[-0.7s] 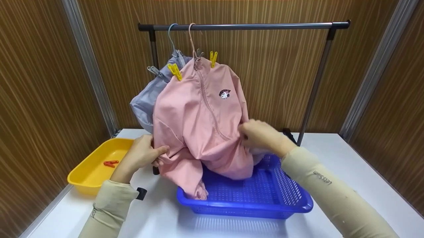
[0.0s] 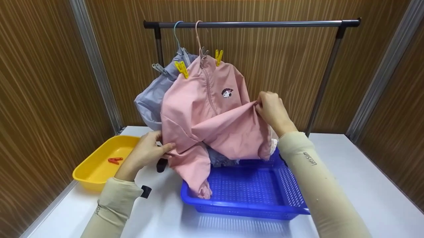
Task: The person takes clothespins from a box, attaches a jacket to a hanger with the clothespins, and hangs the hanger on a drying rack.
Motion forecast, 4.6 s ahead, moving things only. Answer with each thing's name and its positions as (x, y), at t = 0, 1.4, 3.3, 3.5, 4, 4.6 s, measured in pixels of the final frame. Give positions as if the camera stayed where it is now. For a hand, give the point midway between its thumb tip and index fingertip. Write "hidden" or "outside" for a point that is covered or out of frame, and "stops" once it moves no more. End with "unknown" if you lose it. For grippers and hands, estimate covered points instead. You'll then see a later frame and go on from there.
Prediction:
pink jacket: (211, 117) (210, 119) (205, 112) stops
left hand: (177, 141) (181, 162) (186, 151) (188, 150) (192, 141) (196, 125)
right hand: (263, 104) (260, 141) (254, 129) (258, 133) (289, 144) (294, 155)

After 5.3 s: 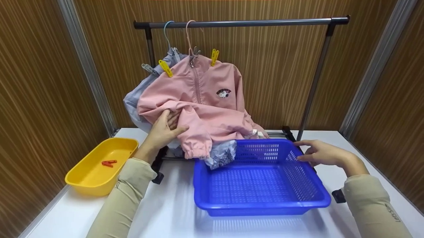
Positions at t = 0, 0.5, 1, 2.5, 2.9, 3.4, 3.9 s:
blue plastic basket: (259, 180) (269, 180) (272, 181) stops
left hand: (187, 117) (182, 126) (181, 140) (211, 143) (186, 156) (201, 140) unknown
right hand: (299, 150) (308, 150) stops

